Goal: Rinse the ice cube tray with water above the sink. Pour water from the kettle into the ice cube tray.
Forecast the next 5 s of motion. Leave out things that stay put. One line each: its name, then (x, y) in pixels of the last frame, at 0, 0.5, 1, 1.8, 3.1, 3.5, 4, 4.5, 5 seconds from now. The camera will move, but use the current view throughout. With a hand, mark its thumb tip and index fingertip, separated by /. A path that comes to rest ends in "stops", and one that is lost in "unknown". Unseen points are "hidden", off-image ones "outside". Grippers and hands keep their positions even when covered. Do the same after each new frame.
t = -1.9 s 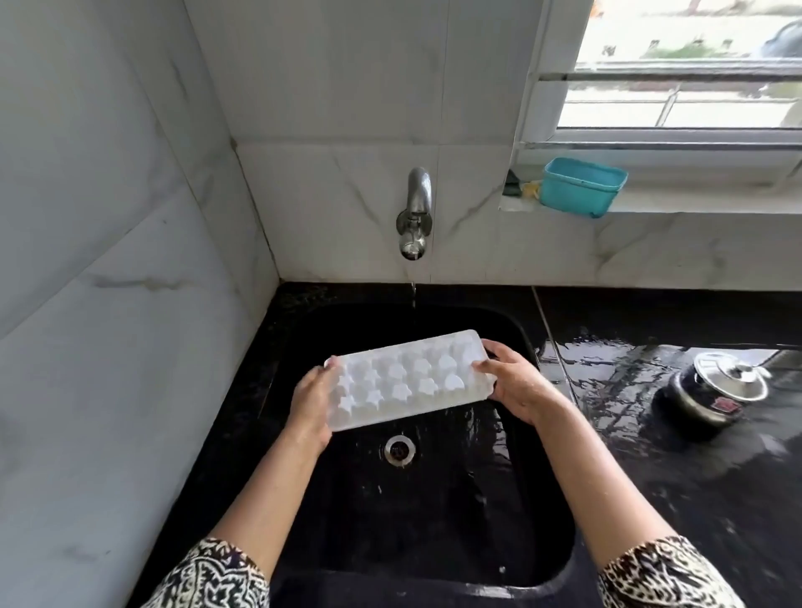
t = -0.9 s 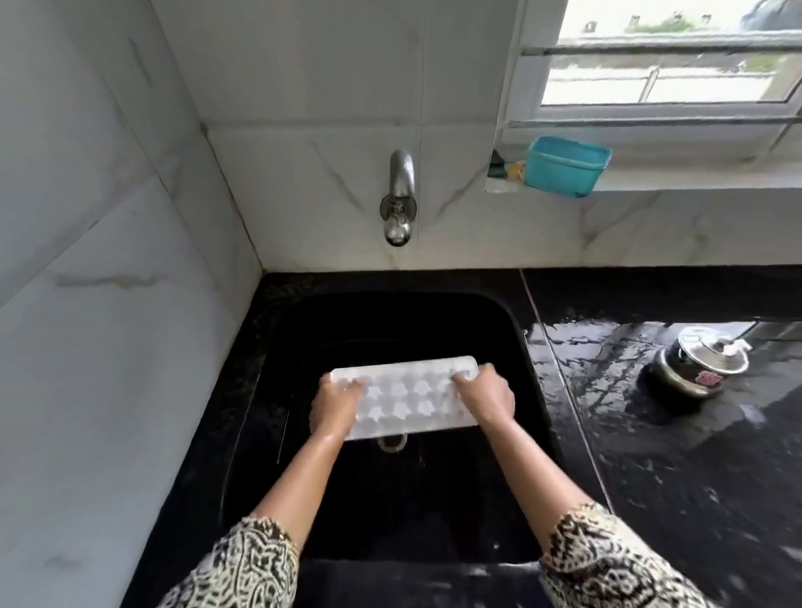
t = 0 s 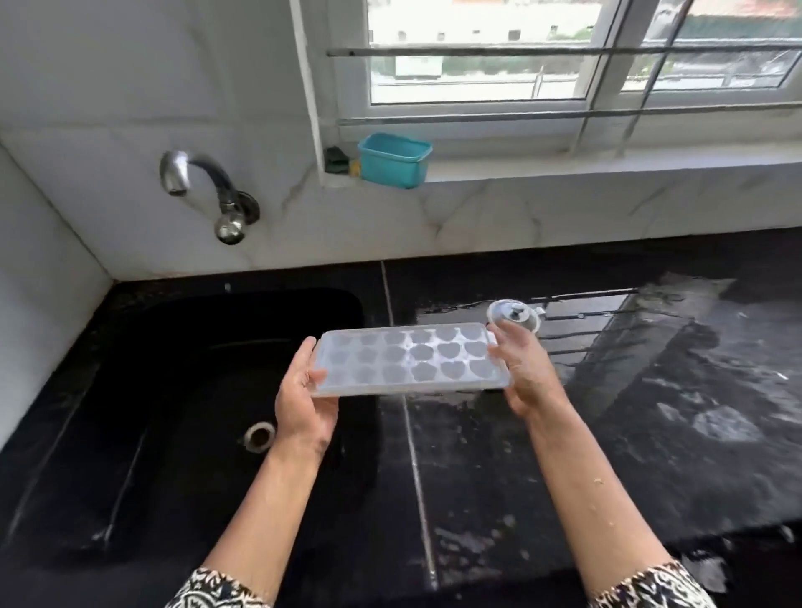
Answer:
white plastic ice cube tray: (409, 360) (503, 422) stops
small steel kettle with lid: (514, 323) (514, 323) (514, 323) (513, 332) (496, 368) stops
left hand: (324, 375)/(326, 337) (442, 425)/(418, 397) (500, 471)/(414, 399) (504, 470)/(414, 398) (482, 481)/(398, 410) (476, 471)/(407, 407) stops
right hand: (485, 346)/(494, 325) (575, 395)/(571, 380) (564, 401)/(562, 386) (533, 316)/(538, 318) (510, 334)/(526, 341) (500, 332)/(529, 342) (497, 332)/(525, 344) (489, 330)/(520, 341) (491, 330)/(520, 342)

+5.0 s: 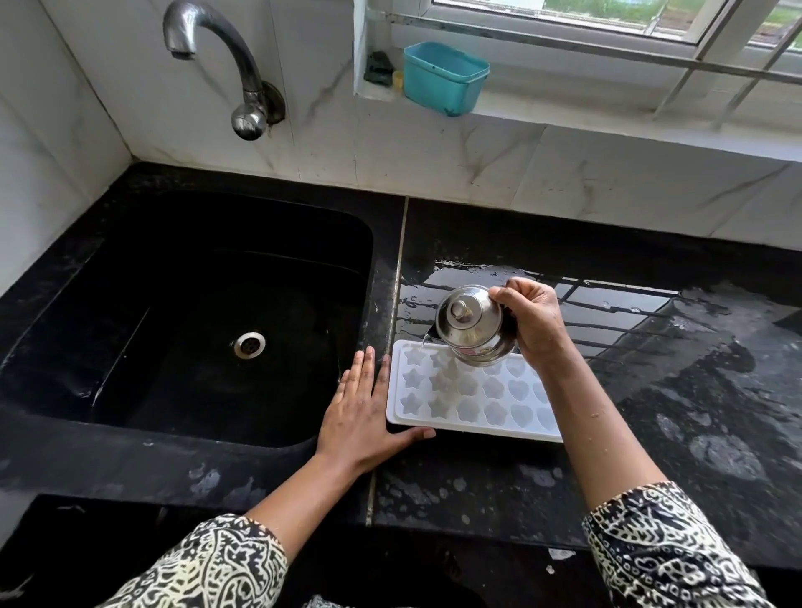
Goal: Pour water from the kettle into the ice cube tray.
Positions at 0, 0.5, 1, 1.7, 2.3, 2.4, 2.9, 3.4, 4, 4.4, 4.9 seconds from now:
small steel kettle with lid: (476, 325) (476, 323) (478, 321) (492, 307) (507, 331) (508, 330) (506, 331) (506, 333) (506, 332) (525, 320) (542, 344)
right hand: (488, 288)/(514, 308) (487, 286)/(515, 305) (489, 284)/(513, 303) (518, 276)/(537, 293) (523, 293)/(553, 315) (523, 292)/(552, 314) (519, 293)/(546, 313) (519, 294)/(542, 315) (517, 293)/(544, 314) (553, 290)/(568, 304) (557, 306)/(584, 325)

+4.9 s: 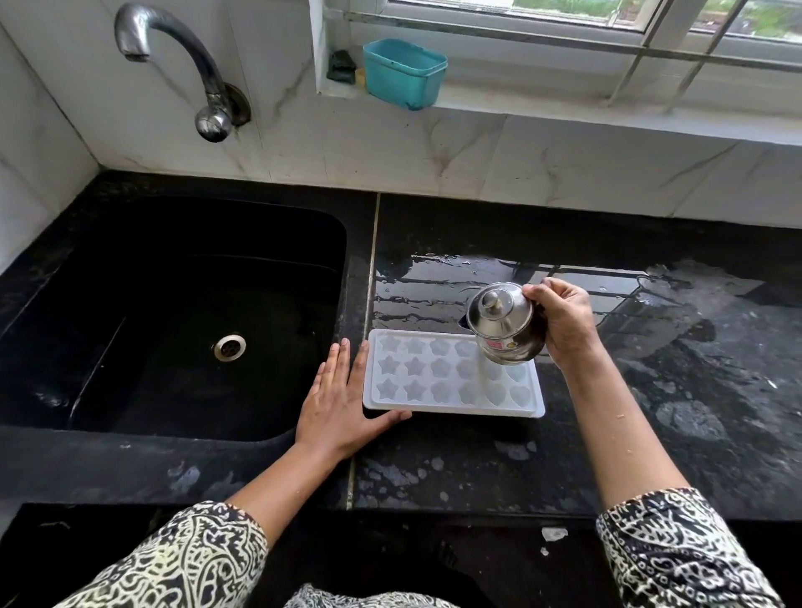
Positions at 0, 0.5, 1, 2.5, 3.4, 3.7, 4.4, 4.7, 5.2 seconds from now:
small steel kettle with lid: (506, 322) (505, 323) (505, 324) (532, 319) (539, 333) (538, 331) (537, 327) (543, 319) (562, 334)
right hand: (521, 286)/(545, 301) (516, 285)/(542, 303) (514, 287)/(540, 305) (553, 283)/(573, 298) (551, 293)/(578, 313) (550, 290)/(578, 311) (551, 288)/(573, 305) (567, 284)/(585, 294) (578, 297)/(601, 313)

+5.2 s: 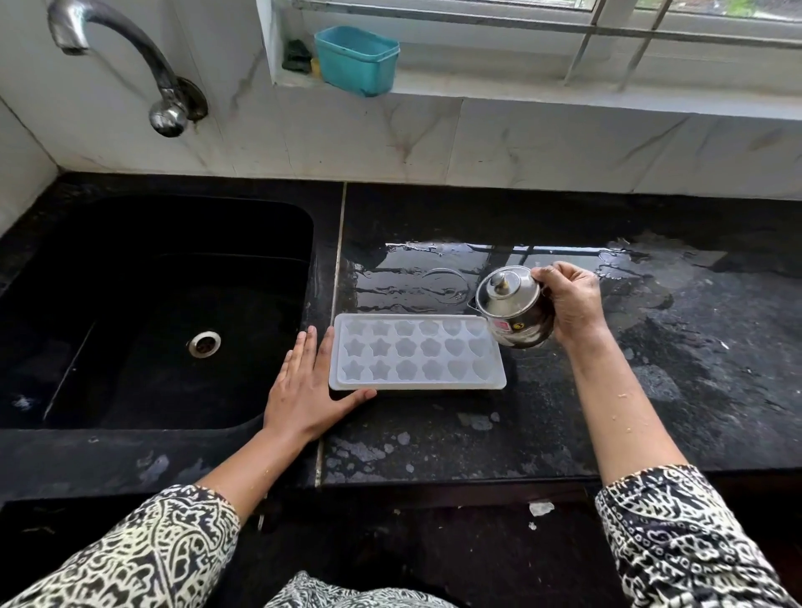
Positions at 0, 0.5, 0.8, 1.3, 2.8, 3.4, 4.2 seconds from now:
small steel kettle with lid: (515, 306) (514, 309) (515, 308) (514, 307) (518, 303) (536, 316) (535, 319)
right hand: (529, 269)/(549, 282) (524, 272)/(545, 285) (526, 269)/(548, 285) (525, 268)/(546, 285) (538, 269)/(554, 278) (547, 282)/(573, 295) (545, 284)/(569, 298)

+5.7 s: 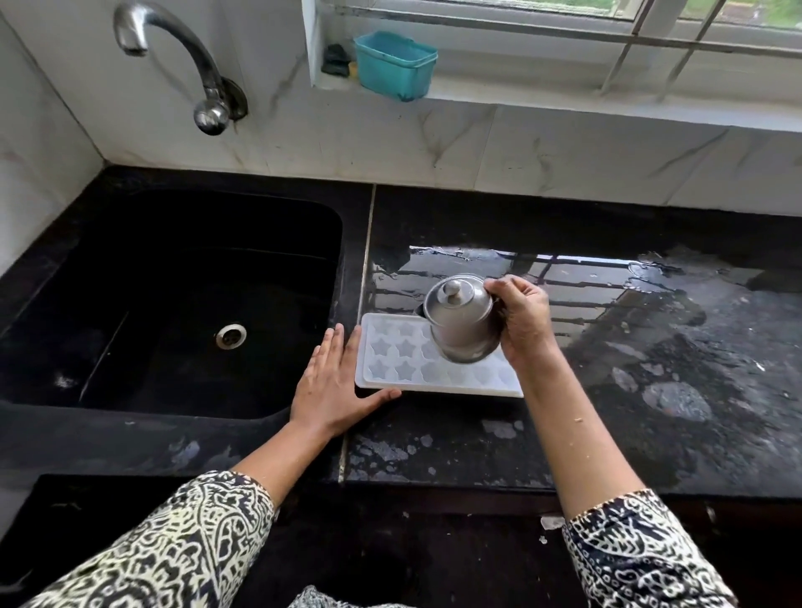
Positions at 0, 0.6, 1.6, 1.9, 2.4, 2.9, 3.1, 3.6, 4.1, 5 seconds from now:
small steel kettle with lid: (464, 318) (433, 326) (434, 324) (434, 324) (455, 315) (460, 332) (459, 333) (461, 334) (461, 333) (478, 324)
right hand: (481, 282)/(501, 297) (443, 287)/(463, 304) (446, 287)/(462, 304) (447, 283)/(460, 302) (480, 279)/(489, 292) (477, 290)/(493, 309) (472, 292)/(490, 310) (473, 295)/(491, 312) (477, 293)/(493, 311) (508, 293)/(513, 300)

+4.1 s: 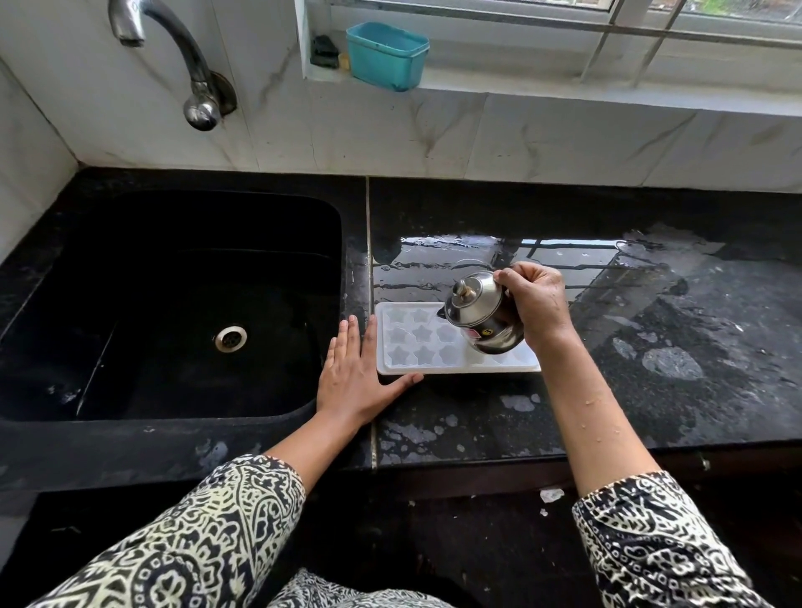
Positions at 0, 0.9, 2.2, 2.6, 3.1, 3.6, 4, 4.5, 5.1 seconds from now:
small steel kettle with lid: (484, 312) (500, 303) (511, 315) (509, 316) (509, 316) (522, 311) (535, 317) (543, 316) (545, 315)
right hand: (495, 273)/(515, 288) (524, 271)/(535, 277) (524, 275)/(545, 293) (522, 275)/(543, 294) (521, 275)/(541, 293) (545, 275)/(552, 282) (550, 278)/(571, 294) (553, 277)/(573, 293) (553, 271)/(574, 287)

